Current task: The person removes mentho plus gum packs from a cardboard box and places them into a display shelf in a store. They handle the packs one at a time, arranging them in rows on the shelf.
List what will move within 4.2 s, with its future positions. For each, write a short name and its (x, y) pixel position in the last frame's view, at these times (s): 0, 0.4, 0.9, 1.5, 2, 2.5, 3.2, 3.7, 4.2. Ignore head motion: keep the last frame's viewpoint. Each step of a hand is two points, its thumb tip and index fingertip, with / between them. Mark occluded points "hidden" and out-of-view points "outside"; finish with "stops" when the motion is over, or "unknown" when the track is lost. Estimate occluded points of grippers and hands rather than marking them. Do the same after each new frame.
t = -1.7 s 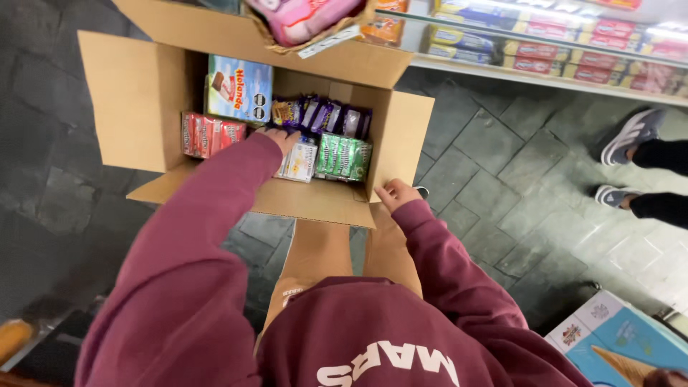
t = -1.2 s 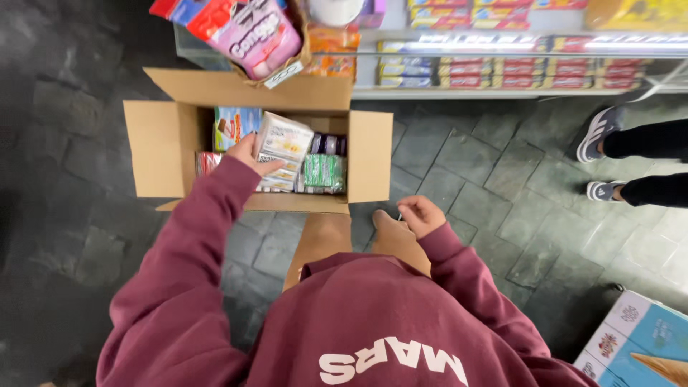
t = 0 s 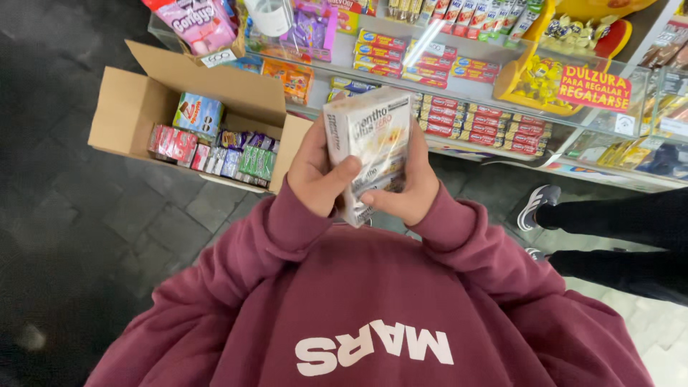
white Mentho Plus Zero gum multipack: (371, 151) (393, 158) (382, 142) (343, 147) (331, 168) (328, 154) (340, 148) stops
left hand: (357, 166)/(341, 107) (370, 207)/(380, 182) (373, 196)/(372, 145) (336, 162)/(331, 95) (318, 158)/(332, 109) (305, 131)/(303, 99) (295, 135)/(300, 123) (303, 127)/(302, 108) (300, 127)/(307, 120)
right hand: (362, 209)/(407, 120) (446, 165)/(386, 132) (434, 129)/(396, 98) (338, 192)/(385, 112) (334, 194)/(344, 158) (370, 194)/(348, 148) (386, 214)/(367, 124) (389, 218)/(345, 111) (390, 185)/(379, 156)

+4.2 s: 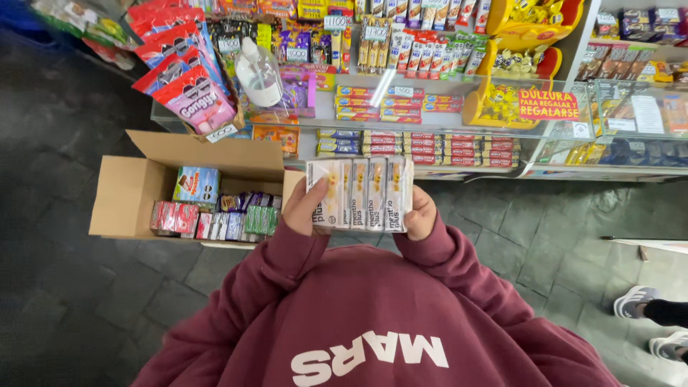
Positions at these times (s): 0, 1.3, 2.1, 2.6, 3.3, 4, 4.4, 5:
white Mentho Plus Zero gum multipack: (360, 195) (324, 196) (354, 155) (415, 105) (419, 59) (410, 60) (412, 63) (417, 65)
left hand: (322, 186)/(324, 178) (296, 215)/(326, 186) (344, 159)/(349, 147) (407, 91)/(418, 84) (398, 26)/(429, 27) (386, 23)/(423, 44) (402, 50)/(418, 60) (396, 54)/(409, 55)
right hand: (410, 222)/(392, 198) (335, 225)/(339, 185) (363, 181)/(366, 158) (425, 133)/(415, 105) (416, 99)/(412, 70) (427, 71)/(411, 57) (433, 70)/(421, 56) (434, 79)/(423, 65)

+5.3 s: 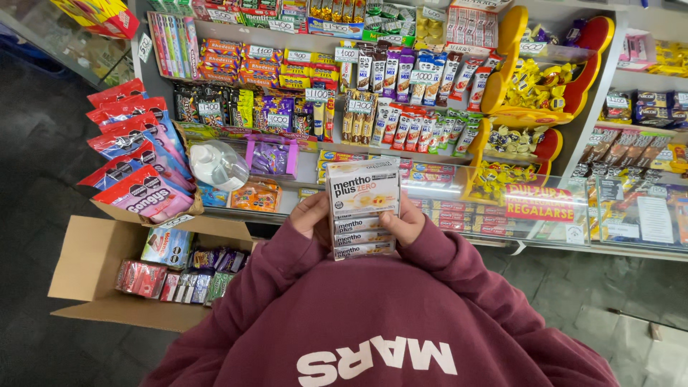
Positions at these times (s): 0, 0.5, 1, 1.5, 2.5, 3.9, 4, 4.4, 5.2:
white Mentho Plus Zero gum multipack: (363, 206) (347, 224) (352, 229) (342, 225) (356, 210) (361, 237) (360, 239) (369, 239) (374, 234)
clear plastic wrapper: hidden hidden hidden (293, 186) (310, 173) hidden hidden hidden (387, 176)
left hand: (329, 206)/(337, 201) (358, 220)/(370, 227) (344, 196)/(352, 197) (274, 168)/(286, 170) (349, 206)/(327, 161) (354, 216)/(352, 197) (349, 214)/(349, 199) (376, 235)/(373, 198) (398, 236)/(391, 194)
right hand: (379, 223)/(373, 195) (369, 244)/(357, 217) (370, 254)/(359, 225) (358, 249)/(347, 217) (360, 209)/(356, 197) (385, 269)/(385, 259) (385, 269)/(387, 260) (423, 189)/(366, 206) (401, 188)/(405, 211)

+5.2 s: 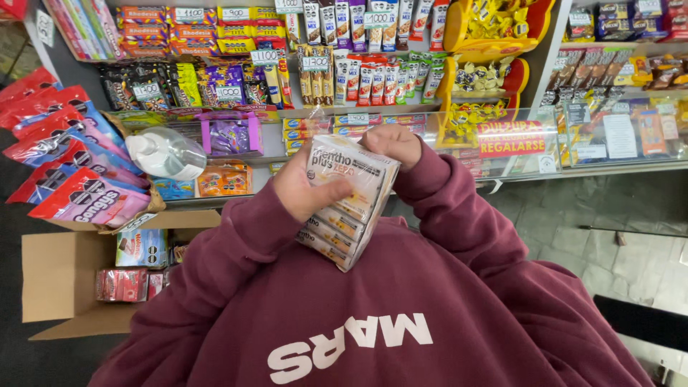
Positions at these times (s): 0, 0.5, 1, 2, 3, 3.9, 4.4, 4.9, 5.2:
white Mentho Plus Zero gum multipack: (344, 200) (350, 208) (331, 190) (291, 163) (281, 154) (274, 146) (278, 157) (310, 196) (291, 204)
clear plastic wrapper: (349, 134) (358, 144) (382, 164) hidden (343, 185) (338, 175) (338, 187) (338, 117) (365, 30)
left hand: (368, 197)/(356, 153) (360, 218)/(348, 171) (338, 186)/(321, 147) (270, 159)/(265, 137) (291, 177)/(267, 144) (240, 163)/(269, 126) (230, 173)/(266, 125) (264, 202)/(313, 169) (241, 209)/(322, 166)
right hand: (366, 145)/(374, 168) (387, 175)/(385, 187) (400, 167)/(390, 186) (322, 221)/(325, 196) (302, 222)/(308, 200) (319, 192)/(337, 204) (326, 205)/(330, 229) (370, 128)/(356, 129) (386, 52)/(371, 62)

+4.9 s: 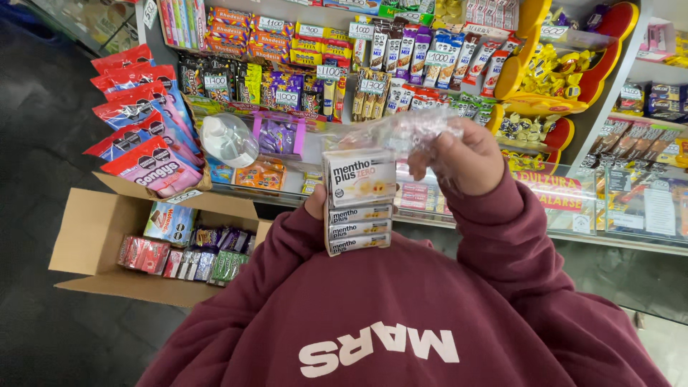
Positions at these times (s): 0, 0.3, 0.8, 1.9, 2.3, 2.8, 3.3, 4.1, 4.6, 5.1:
white Mentho Plus Zero gum multipack: (359, 199) (347, 201) (340, 197) (374, 168) (398, 160) (353, 174) (361, 164) (353, 137) (395, 141) (415, 147)
clear plastic wrapper: (403, 131) (443, 61) (390, 147) (254, 177) (154, 184) hidden hidden (56, 195) stops
open cardboard box of candy: (167, 242) (167, 242) (167, 242) (167, 242) (167, 242) (159, 240) (153, 258) (105, 243) (83, 241) (138, 240)
left hand: (317, 195)/(366, 175) (305, 194)/(380, 172) (305, 191)/(353, 170) (248, 185)/(234, 175) (153, 199)/(136, 197) (193, 301)/(180, 298) (176, 326)/(156, 327) (130, 318)/(125, 308) (146, 294)/(123, 302) (146, 211)/(138, 214)
right hand: (442, 144)/(428, 142) (465, 81)/(449, 88) (396, 166)/(397, 173) (384, 196)/(382, 180) (406, 185)/(408, 191) (360, 194)/(352, 180) (368, 182)/(363, 172) (351, 166)/(345, 164) (395, 173)/(396, 155) (419, 176)/(417, 170)

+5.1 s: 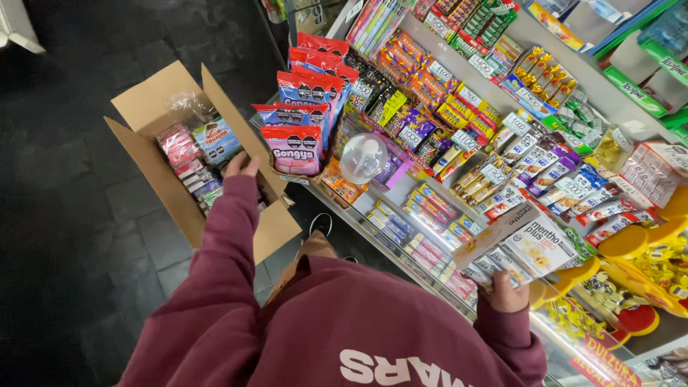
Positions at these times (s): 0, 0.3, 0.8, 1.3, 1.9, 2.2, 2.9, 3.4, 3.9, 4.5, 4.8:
white Mentho Plus Zero gum multipack: (516, 247) (513, 244) (503, 237) (497, 237) (498, 270) (538, 348) outside outside outside outside (559, 346)
cardboard tray of Gongys marshmallow bags: (304, 108) (303, 106) (295, 103) (299, 104) (326, 88) (442, 131) (611, 343) (619, 357) (627, 364) (626, 357) (626, 357)
left hand: (259, 163)/(246, 158) (281, 157)/(270, 149) (274, 168)/(267, 153) (308, 165)/(304, 150) (406, 221)/(410, 203) (462, 274)/(465, 253) (546, 374)/(532, 338) outside/(548, 371) outside/(547, 382) (436, 212)/(429, 179) (370, 166)/(366, 153)
right hand: (506, 274)/(504, 267) (506, 269)/(513, 255) (491, 265)/(502, 253) (480, 258)/(493, 242) (470, 278)/(487, 270) (511, 351)/(521, 345) outside outside outside outside (540, 362)/(546, 346)

